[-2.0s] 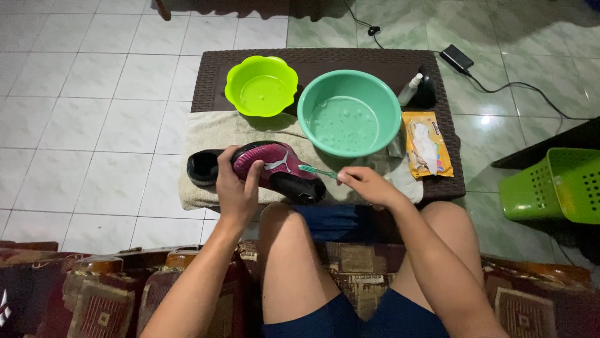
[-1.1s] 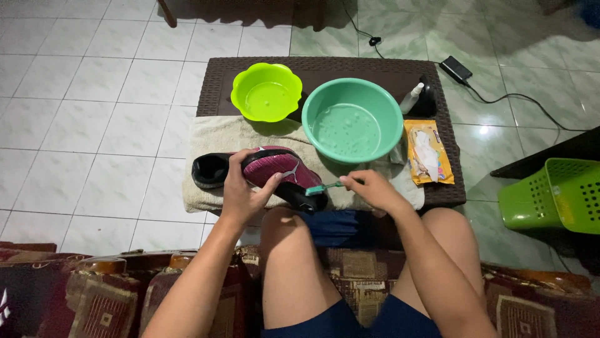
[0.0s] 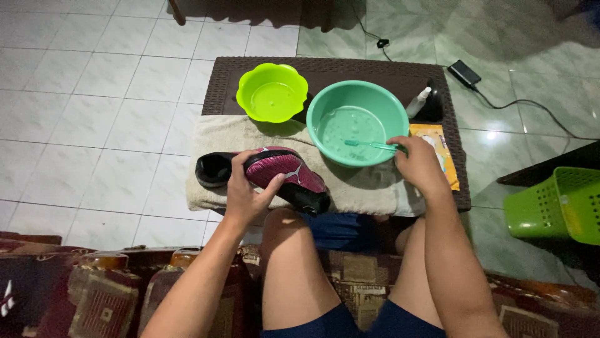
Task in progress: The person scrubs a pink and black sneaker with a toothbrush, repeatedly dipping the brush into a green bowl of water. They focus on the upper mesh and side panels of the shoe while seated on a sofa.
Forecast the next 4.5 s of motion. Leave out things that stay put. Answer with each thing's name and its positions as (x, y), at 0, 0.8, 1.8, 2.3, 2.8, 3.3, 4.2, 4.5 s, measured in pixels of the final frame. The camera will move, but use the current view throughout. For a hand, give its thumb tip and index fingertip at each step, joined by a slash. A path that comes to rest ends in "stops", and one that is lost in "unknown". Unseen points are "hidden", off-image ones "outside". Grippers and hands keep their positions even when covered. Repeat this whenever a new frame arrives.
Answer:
pink and black sneaker: (286, 177) (283, 178) (277, 178) (272, 174) (281, 176) (286, 176) (281, 177) (276, 186)
green toothbrush: (373, 145) (361, 133) (337, 187) (316, 198) (323, 202) (314, 207) (317, 202) (329, 209)
left hand: (282, 174)/(254, 152) (281, 176)/(253, 152) (270, 171)/(243, 154) (259, 161)/(236, 151) (274, 168)/(249, 154) (283, 171)/(253, 158) (275, 167)/(246, 157) (250, 156)/(238, 163)
right hand: (397, 155)/(389, 143) (386, 143)/(378, 131) (351, 191)/(352, 198) (326, 206)/(321, 224) (333, 214)/(328, 236) (324, 219)/(318, 241) (326, 210)/(322, 231) (334, 217)/(327, 236)

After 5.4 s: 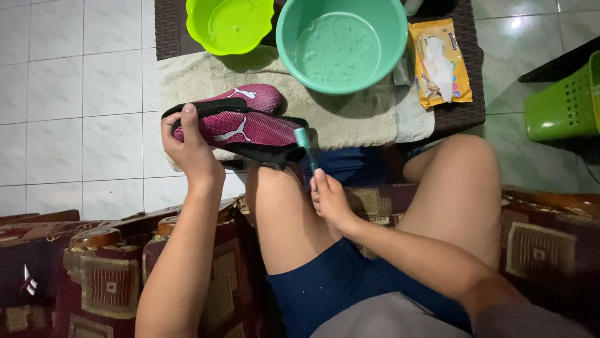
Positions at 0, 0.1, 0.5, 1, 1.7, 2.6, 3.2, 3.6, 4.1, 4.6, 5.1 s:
pink and black sneaker: (244, 134) (245, 134) (247, 137) (249, 139) (253, 137) (261, 136) (261, 136) (264, 135) (267, 136) stops
green toothbrush: (310, 158) (319, 160) (302, 154) (295, 148) (315, 151) (322, 157) (321, 156) (322, 153) (298, 152) (283, 168) (325, 154)
left hand: (186, 106)/(186, 118) (187, 106)/(186, 118) (198, 109)/(192, 120) (211, 111)/(200, 119) (219, 125)/(204, 119) (251, 130)/(217, 123) (249, 129)/(216, 123) (251, 131)/(217, 125) (257, 133)/(222, 126) (259, 132)/(223, 127) (258, 143)/(214, 112)
right hand: (320, 169)/(314, 189) (325, 171)/(317, 190) (314, 162)/(311, 186) (308, 159)/(305, 182) (321, 161)/(313, 183) (324, 167)/(317, 189) (325, 166)/(319, 190) (326, 161)/(322, 187) (308, 162)/(307, 187) (298, 188)/(296, 196) (328, 163)/(322, 185)

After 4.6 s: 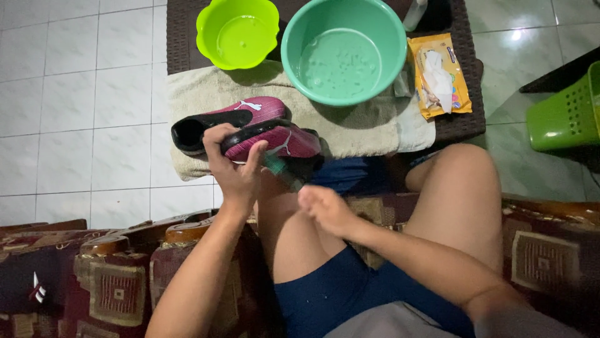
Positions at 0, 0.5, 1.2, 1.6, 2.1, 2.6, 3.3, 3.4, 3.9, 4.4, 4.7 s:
pink and black sneaker: (274, 146) (274, 148) (277, 145) (278, 132) (275, 136) (271, 135) (267, 134) (267, 134) (267, 134) (277, 140) (279, 141)
green toothbrush: (288, 176) (328, 163) (327, 154) (325, 152) (316, 159) (309, 165) (303, 160) (308, 158) (306, 161) (312, 151) (332, 153)
left hand: (266, 141)/(232, 136) (265, 150)/(224, 121) (266, 156)/(261, 138) (288, 161)/(251, 113) (290, 161)/(241, 127) (289, 157)/(239, 137) (278, 148)/(223, 132) (277, 148)/(223, 133) (276, 148)/(220, 131) (290, 158)/(241, 137) (292, 161)/(246, 140)
right hand: (303, 195)/(301, 203) (331, 171)/(326, 193) (337, 164)/(331, 187) (333, 162)/(329, 185) (327, 166)/(325, 189) (320, 172)/(323, 195) (313, 169)/(313, 195) (317, 167)/(315, 193) (314, 171)/(311, 194) (319, 162)/(321, 190) (335, 161)/(334, 188)

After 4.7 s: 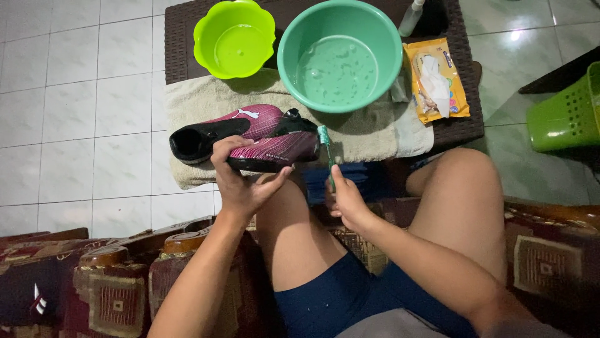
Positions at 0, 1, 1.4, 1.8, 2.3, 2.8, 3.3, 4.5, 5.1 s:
pink and black sneaker: (275, 146) (278, 147) (280, 150) (282, 154) (284, 157) (265, 140) (253, 136) (262, 137) (262, 137)
green toothbrush: (329, 156) (328, 162) (330, 157) (331, 155) (325, 155) (315, 159) (314, 163) (325, 150) (331, 112)
left hand: (288, 165)/(241, 145) (288, 164)/(242, 145) (292, 171)/(247, 149) (295, 179)/(252, 154) (297, 185)/(256, 159) (273, 152)/(221, 136) (260, 139)/(206, 129) (272, 150)/(219, 133) (273, 152)/(221, 133)
right hand: (333, 164)/(331, 191) (332, 172)/(328, 198) (334, 168)/(328, 196) (334, 166)/(331, 193) (333, 164)/(330, 191) (323, 169)/(319, 192) (321, 174)/(317, 197) (329, 161)/(325, 185) (339, 138)/(340, 127)

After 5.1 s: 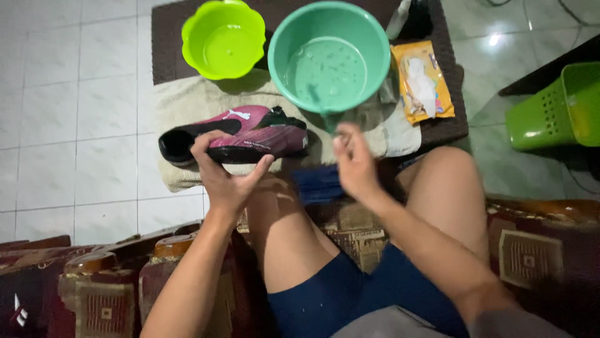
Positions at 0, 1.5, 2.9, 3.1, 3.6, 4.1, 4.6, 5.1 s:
pink and black sneaker: (258, 140) (259, 141) (274, 151) (274, 151) (274, 150) (271, 151) (264, 143) (256, 141)
green toothbrush: (325, 115) (319, 152) (313, 153) (306, 167) (305, 164) (306, 166) (303, 161) (298, 159)
left hand: (269, 155)/(216, 136) (267, 154)/(214, 137) (286, 167)/(243, 148) (286, 168)/(243, 148) (286, 167)/(242, 147) (287, 169)/(243, 147) (279, 159)/(232, 143) (269, 148)/(212, 135)
right hand: (334, 141)/(334, 129) (325, 166)/(322, 182) (320, 165)/(319, 193) (315, 172)/(316, 198) (314, 171)/(317, 197) (313, 174)/(313, 202) (312, 167)/(314, 192) (307, 166)/(307, 190)

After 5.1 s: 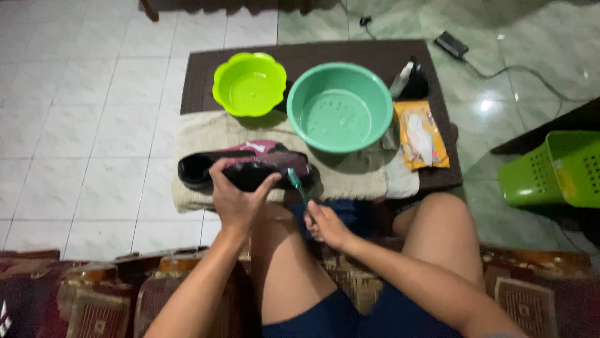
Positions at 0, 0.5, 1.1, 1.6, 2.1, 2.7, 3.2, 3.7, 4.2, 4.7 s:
green toothbrush: (302, 192) (302, 192) (315, 188) (320, 190) (322, 190) (309, 185) (312, 185) (310, 188) (313, 189) (330, 189)
left hand: (278, 177)/(229, 161) (276, 174)/(231, 162) (274, 174)/(231, 162) (274, 174)/(232, 162) (274, 173)/(230, 161) (270, 176)/(228, 160) (257, 166)/(223, 159) (257, 165)/(224, 159) (249, 162)/(218, 158) (249, 163)/(217, 158)
right hand: (310, 199)/(308, 223) (309, 198)/(308, 222) (320, 197)/(315, 219) (325, 200)/(319, 221) (326, 199)/(323, 219) (320, 194)/(323, 216) (318, 195)/(322, 219) (317, 197)/(324, 222) (326, 195)/(338, 215) (342, 192)/(351, 213)

